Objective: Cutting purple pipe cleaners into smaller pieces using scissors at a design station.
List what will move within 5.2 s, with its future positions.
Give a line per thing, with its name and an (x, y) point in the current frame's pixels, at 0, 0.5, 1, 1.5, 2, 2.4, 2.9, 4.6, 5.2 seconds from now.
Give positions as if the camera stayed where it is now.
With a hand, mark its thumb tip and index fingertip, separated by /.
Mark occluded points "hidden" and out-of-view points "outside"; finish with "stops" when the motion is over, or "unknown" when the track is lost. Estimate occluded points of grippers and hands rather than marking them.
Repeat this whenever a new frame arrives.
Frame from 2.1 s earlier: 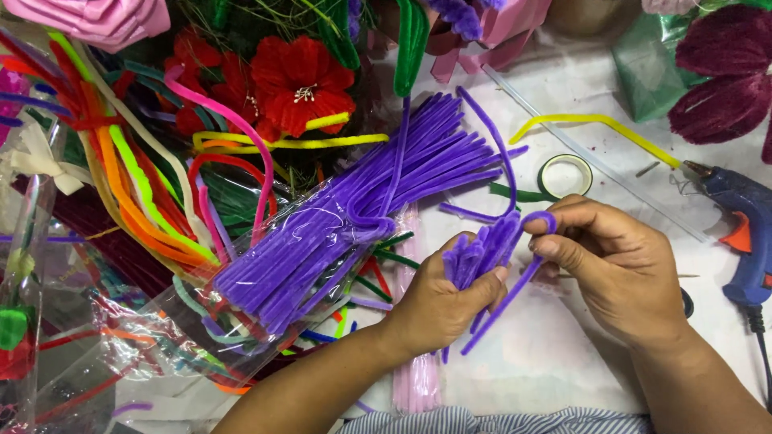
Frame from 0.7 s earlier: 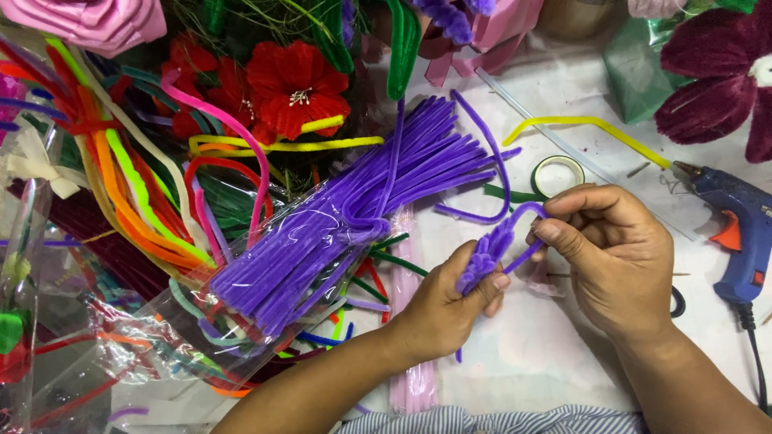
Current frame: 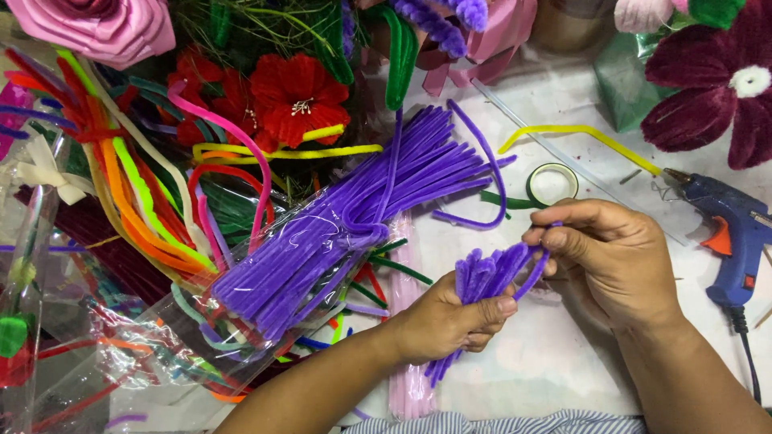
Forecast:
bunch of folded purple pipe cleaners: (480, 282) (465, 272) (481, 278) (485, 288) (482, 284) (480, 283) (479, 284) (477, 280) (475, 277)
bent purple pipe cleaner: (539, 263) (617, 296) (537, 252) (558, 282) (520, 287) (523, 283) (523, 279) (519, 271) (516, 267)
left hand: (516, 305)/(524, 299) (494, 272)/(514, 272) (510, 293)/(510, 305) (524, 316)/(507, 333) (517, 305)/(511, 315) (516, 302)/(500, 322) (518, 300)/(495, 328) (512, 295)/(500, 309) (509, 293)/(499, 304)
right hand: (545, 234)/(540, 215) (579, 217)/(566, 195) (517, 251)/(526, 189) (513, 280)/(524, 218) (547, 268)/(519, 196) (604, 233)/(697, 141) (576, 299)/(570, 228) outside outside/(761, 146)

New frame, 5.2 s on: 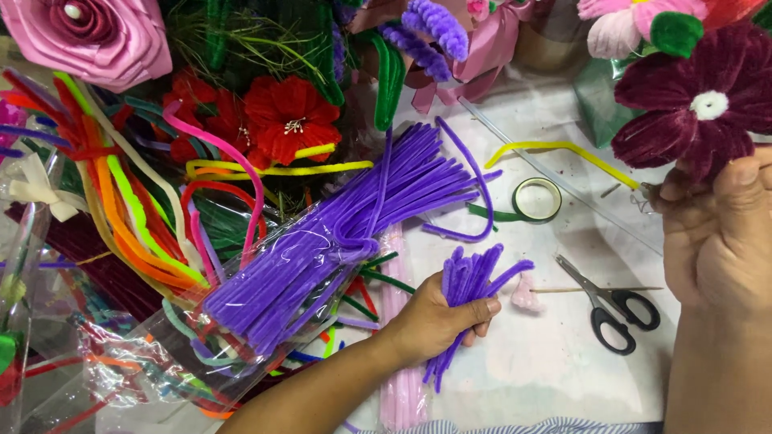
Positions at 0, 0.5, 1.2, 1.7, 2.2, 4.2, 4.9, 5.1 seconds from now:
bunch of folded purple pipe cleaners: (466, 287) (467, 288) (469, 286) (469, 286) (470, 285) (466, 285) (453, 338) (445, 354)
left hand: (499, 303)/(489, 314) (500, 303)/(490, 310) (500, 303)/(492, 309) (500, 302)/(491, 309) (500, 302)/(491, 310) (497, 298)/(489, 315) (510, 336)/(483, 348) (508, 357)/(494, 361)
right hand: (745, 167)/(729, 161) (719, 174)/(705, 153) (703, 171)/(640, 137) (697, 161)/(660, 141) (716, 170)/(671, 169) (566, 271)/(560, 217) (454, 308)/(444, 281) (455, 323)/(487, 305)

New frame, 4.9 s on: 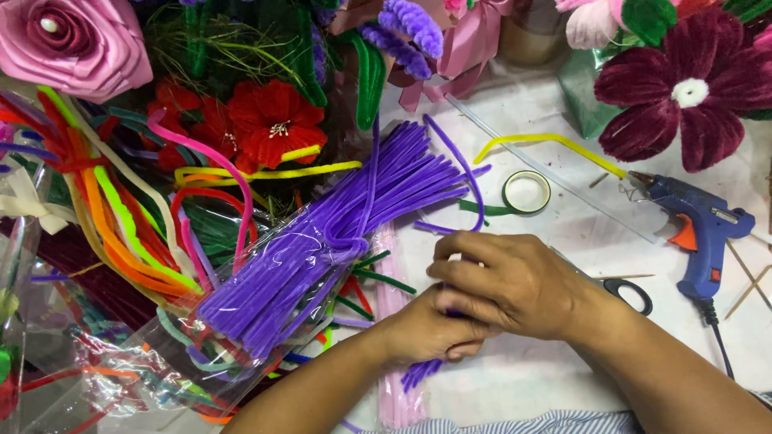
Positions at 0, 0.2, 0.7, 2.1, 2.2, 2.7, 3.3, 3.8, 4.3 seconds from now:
bunch of folded purple pipe cleaners: (444, 332) (436, 348) (470, 301) (487, 290) (487, 289) (472, 253) (471, 249) (471, 243) (486, 260)
left hand: (502, 327)/(475, 340) (499, 348)/(486, 352) (493, 312)/(490, 320) (496, 310)/(488, 309) (494, 304)/(491, 312) (476, 279)/(472, 292) (476, 281)/(477, 284) (477, 282)/(481, 279) (483, 295)/(485, 292)
right hand: (442, 302)/(433, 275) (444, 316)/(476, 297) (451, 274)/(499, 270) (503, 210)/(480, 226) (499, 205)/(486, 230) (476, 237)/(447, 195) (470, 257)/(439, 202) (450, 271)/(424, 237) (492, 242)/(496, 181)

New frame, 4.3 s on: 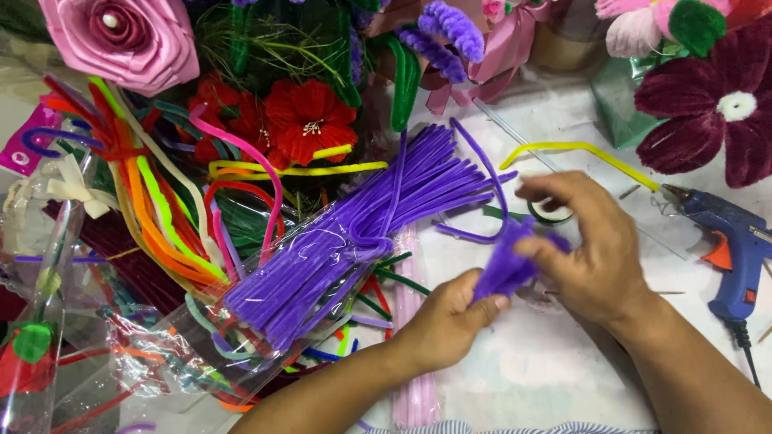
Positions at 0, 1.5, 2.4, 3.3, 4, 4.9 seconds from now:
bunch of folded purple pipe cleaners: (509, 265) (561, 202) (566, 197) (576, 210) (536, 237) (536, 237)
few folded purple pipe cleaners: hidden hidden hidden (534, 253) (524, 260) (569, 248)
left hand: (504, 300)/(505, 297) (486, 271)/(487, 275) (484, 273)/(487, 268) (488, 276)/(491, 271) (491, 272)/(479, 217) (485, 269)/(479, 231)
right hand: (519, 246)/(525, 186) (570, 230)/(555, 227) (570, 237)/(582, 207) (577, 214)/(584, 215) (537, 272)/(545, 262) (571, 233)/(568, 202)

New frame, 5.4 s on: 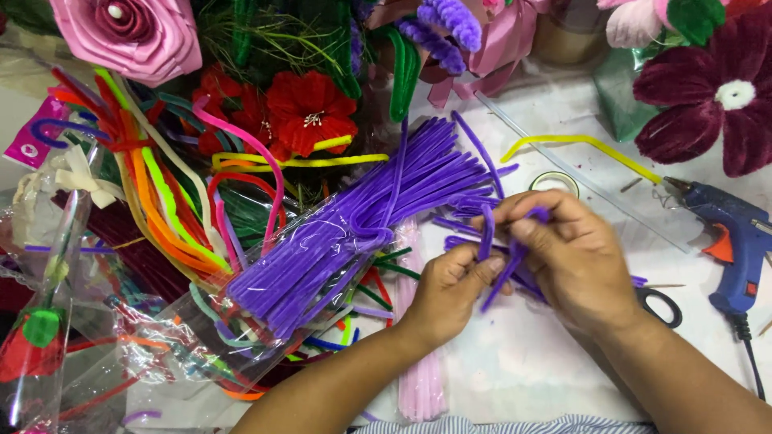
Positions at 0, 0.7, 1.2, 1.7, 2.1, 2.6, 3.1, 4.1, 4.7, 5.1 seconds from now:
black-handled scissors: (650, 304) (650, 304) (632, 312) (632, 319) (641, 320) (653, 341) (633, 327) (571, 286) (627, 293) (561, 249)
few folded purple pipe cleaners: (501, 247) (511, 263) (490, 231) (485, 232) (490, 233) (493, 241) (493, 238) (525, 268) (461, 239) (437, 239)
left hand: (498, 262)/(503, 267) (502, 275)/(510, 253) (479, 259)/(468, 252) (479, 261)/(467, 255) (482, 264)/(473, 256) (489, 267)/(500, 263) (489, 262)/(500, 262) (510, 292)/(502, 300) (476, 257)/(466, 255) (472, 255)/(448, 250)
right hand: (515, 226)/(516, 217) (535, 249)/(507, 242) (630, 324)/(651, 292) (645, 335)/(648, 287) (655, 357)/(662, 310) (685, 374)/(684, 340) unknown

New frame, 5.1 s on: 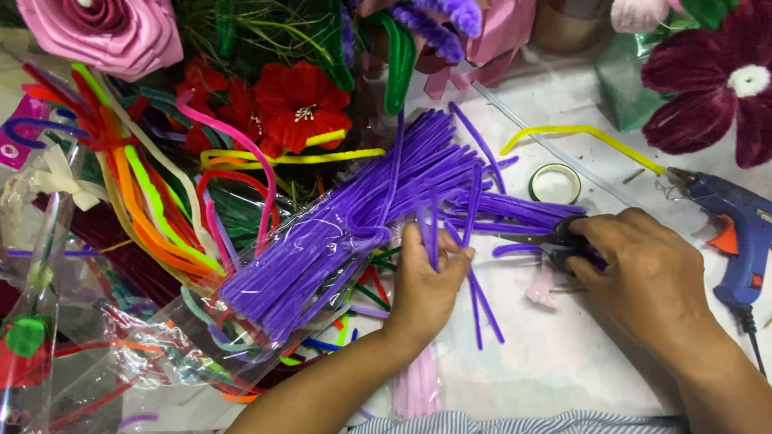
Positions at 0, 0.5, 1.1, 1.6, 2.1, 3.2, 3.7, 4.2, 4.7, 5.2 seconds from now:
black-handled scissors: (562, 242) (564, 236) (589, 265) (585, 279) (582, 286) (634, 272) (600, 244) (597, 252) (582, 267) (530, 274)
few folded purple pipe cleaners: (434, 235) (461, 234) (488, 237) (507, 246) (509, 254) (455, 233) (443, 231) (448, 236) (451, 238) (459, 246)
left hand: (471, 251)/(446, 246) (477, 265)/(472, 229) (489, 261)/(511, 262) (464, 275)/(491, 232) (450, 268)/(493, 236) (459, 247)/(472, 237) (470, 250)/(466, 236) (484, 257)/(480, 234) (492, 265)/(491, 235) (495, 268)/(493, 270)
right hand: (577, 260)/(577, 225) (576, 260)/(582, 228) (626, 294)/(576, 291) (636, 302)/(568, 326) (632, 309)/(631, 339) (617, 291)/(634, 268) (610, 270)/(616, 236) (605, 276)/(608, 249) (542, 307)/(557, 276) (499, 311)/(509, 283)

